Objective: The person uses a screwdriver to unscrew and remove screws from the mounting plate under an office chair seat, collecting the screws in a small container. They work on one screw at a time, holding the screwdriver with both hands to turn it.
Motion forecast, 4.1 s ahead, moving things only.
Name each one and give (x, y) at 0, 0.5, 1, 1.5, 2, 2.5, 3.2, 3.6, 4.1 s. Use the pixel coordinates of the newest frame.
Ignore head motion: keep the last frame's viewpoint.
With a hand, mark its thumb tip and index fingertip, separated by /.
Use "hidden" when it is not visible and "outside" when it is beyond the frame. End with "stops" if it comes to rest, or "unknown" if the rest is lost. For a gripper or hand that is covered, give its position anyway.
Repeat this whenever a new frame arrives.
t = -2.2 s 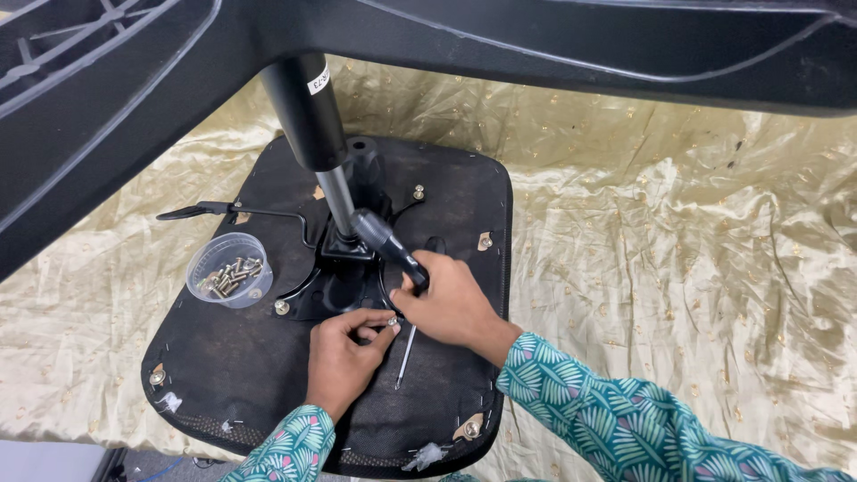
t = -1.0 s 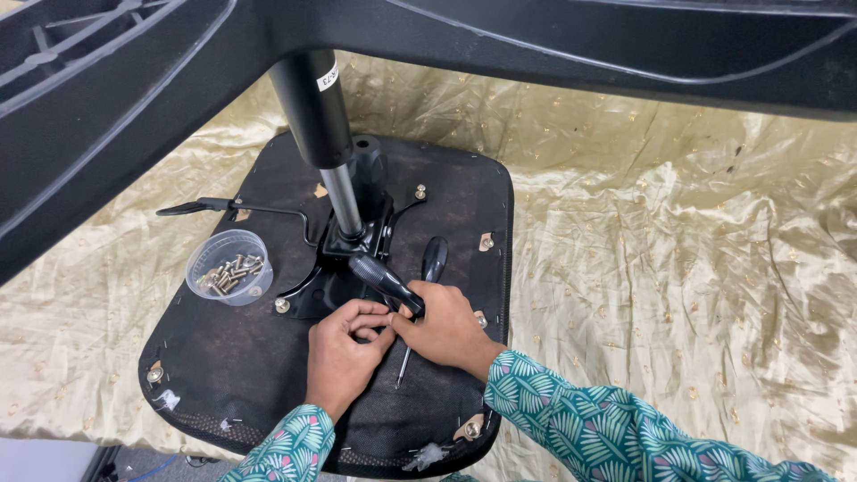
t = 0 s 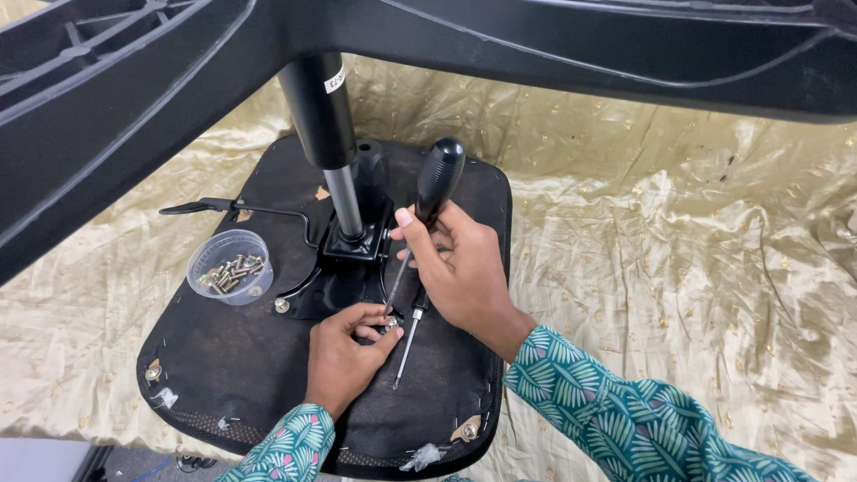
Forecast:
long black-handled screwdriver: (422, 221) (410, 236) (390, 243) (389, 229) (404, 231) (426, 300) (423, 321) stops
right hand: (402, 218)/(401, 218) (396, 239)/(389, 235) (377, 253)/(372, 240) (372, 241)/(375, 220) (376, 239)/(391, 213) (396, 306)/(416, 308) (400, 325)/(412, 324) stops

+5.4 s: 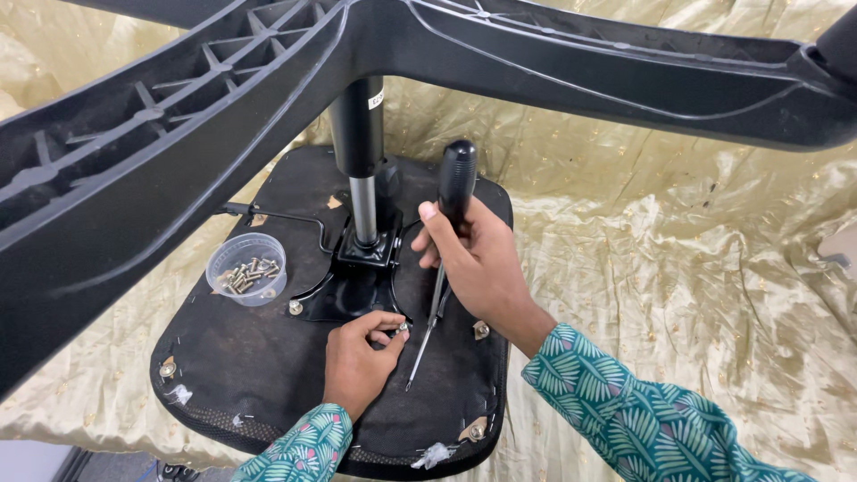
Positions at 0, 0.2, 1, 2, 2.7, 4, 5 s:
long black-handled screwdriver: (450, 228) (434, 234) (415, 248) (406, 256) (429, 308) (434, 316) (439, 232)
right hand: (428, 212)/(424, 222) (418, 215)/(410, 217) (392, 236)/(391, 234) (381, 268)/(394, 250) (407, 319)/(419, 320) (403, 327)/(427, 330) (425, 234)/(423, 221)

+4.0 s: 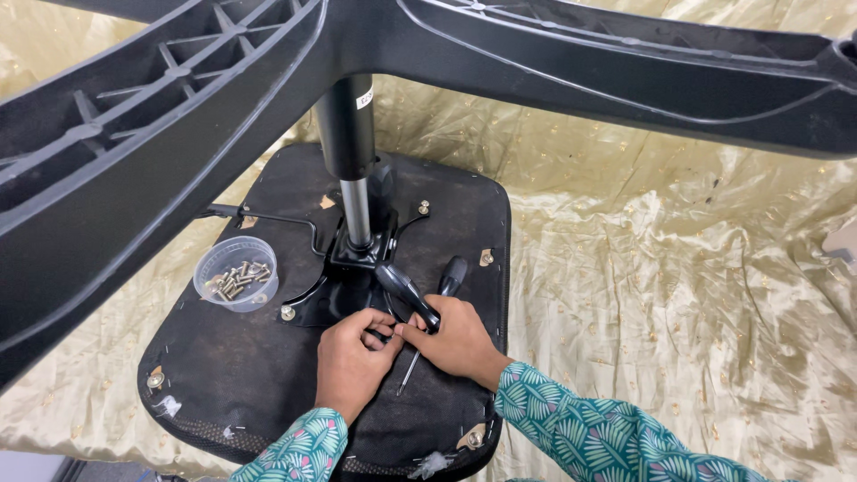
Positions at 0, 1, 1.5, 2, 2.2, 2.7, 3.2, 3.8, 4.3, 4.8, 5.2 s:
long black-handled screwdriver: (431, 319) (435, 234) (422, 246) (431, 255) (421, 258) (405, 256) (440, 237) (420, 317) (425, 323) stops
right hand: (400, 330)/(424, 333) (420, 237)/(418, 223) (410, 249)/(408, 238) (425, 253)/(413, 243) (414, 262)/(403, 246) (386, 268)/(390, 240) (414, 230)/(417, 236) (399, 326)/(415, 329) (397, 329)/(425, 338) stops

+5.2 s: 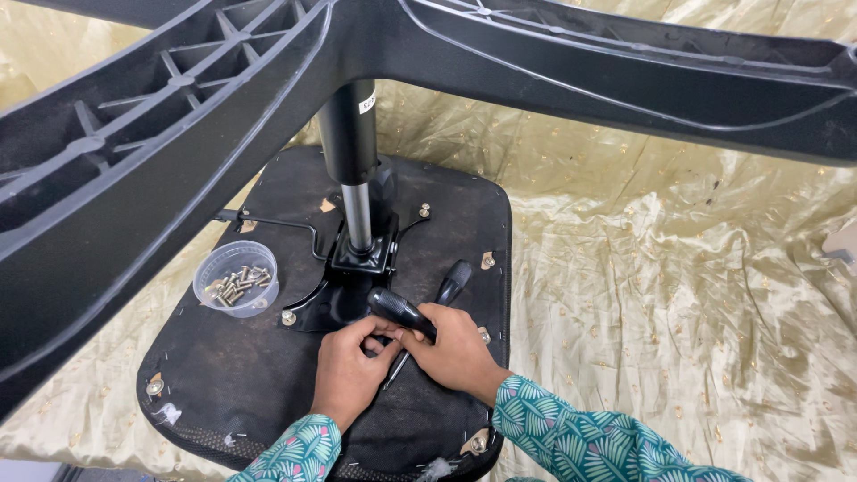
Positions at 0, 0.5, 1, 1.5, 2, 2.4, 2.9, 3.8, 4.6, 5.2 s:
long black-handled screwdriver: (426, 327) (436, 304) (443, 241) (435, 247) (433, 257) (431, 263) (418, 270) (412, 266) (413, 263) (402, 271)
right hand: (397, 334)/(427, 341) (402, 307)/(429, 315) (427, 234)/(426, 225) (425, 240)/(419, 232) (417, 252)/(419, 243) (407, 258)/(423, 246) (389, 270)/(411, 258) (386, 277)/(398, 257) (392, 278)/(404, 254) (383, 284)/(404, 274)

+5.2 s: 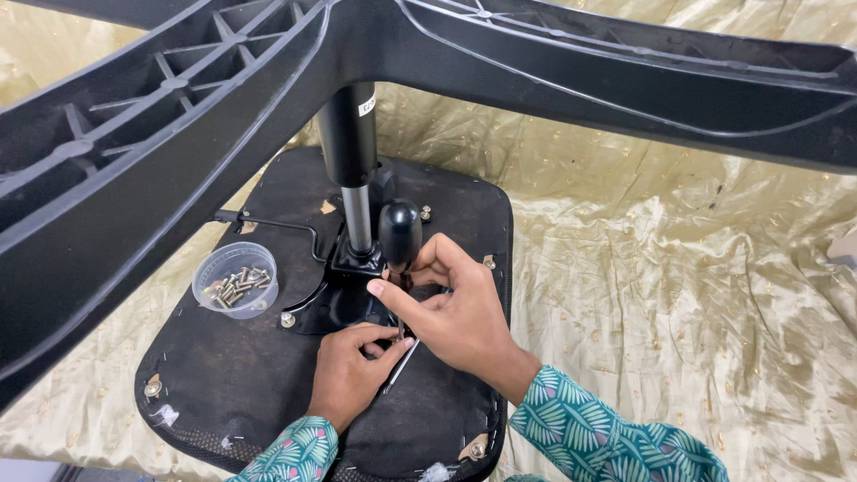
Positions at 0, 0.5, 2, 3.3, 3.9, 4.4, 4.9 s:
long black-handled screwdriver: (400, 273) (394, 268) (387, 294) (486, 313) (470, 317) (457, 316) (450, 323)
short black-handled screwdriver: (427, 324) (427, 324) (427, 324) (432, 320) (434, 312) (434, 305) (449, 298)
left hand: (408, 345)/(397, 333) (407, 344)/(397, 333) (405, 346)/(396, 333) (454, 357)/(426, 341) (439, 330)/(430, 314) (441, 312)/(429, 286) (456, 318)/(448, 285)
right hand: (381, 286)/(402, 276) (388, 287)/(386, 270) (369, 308)/(382, 293) (474, 308)/(486, 306) (459, 315)/(488, 300) (456, 306)/(483, 297) (447, 263)/(444, 286)

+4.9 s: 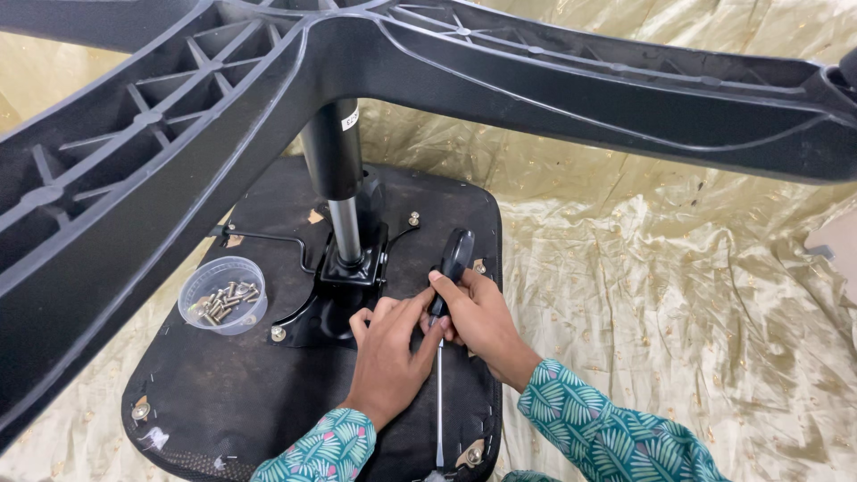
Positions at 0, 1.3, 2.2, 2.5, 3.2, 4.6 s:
short black-handled screwdriver: (437, 305) (402, 301) (387, 305) (384, 307) (384, 317) (390, 311)
left hand: (443, 325)/(435, 292) (394, 350)/(385, 341) (393, 352)/(385, 346) (392, 353)/(381, 348) (392, 354)/(383, 344) (399, 353)/(383, 350)
right hand: (434, 271)/(431, 293) (384, 299)/(393, 288) (381, 317)/(376, 301) (368, 323)/(386, 314) (368, 327)/(372, 319) (360, 317)/(384, 309)

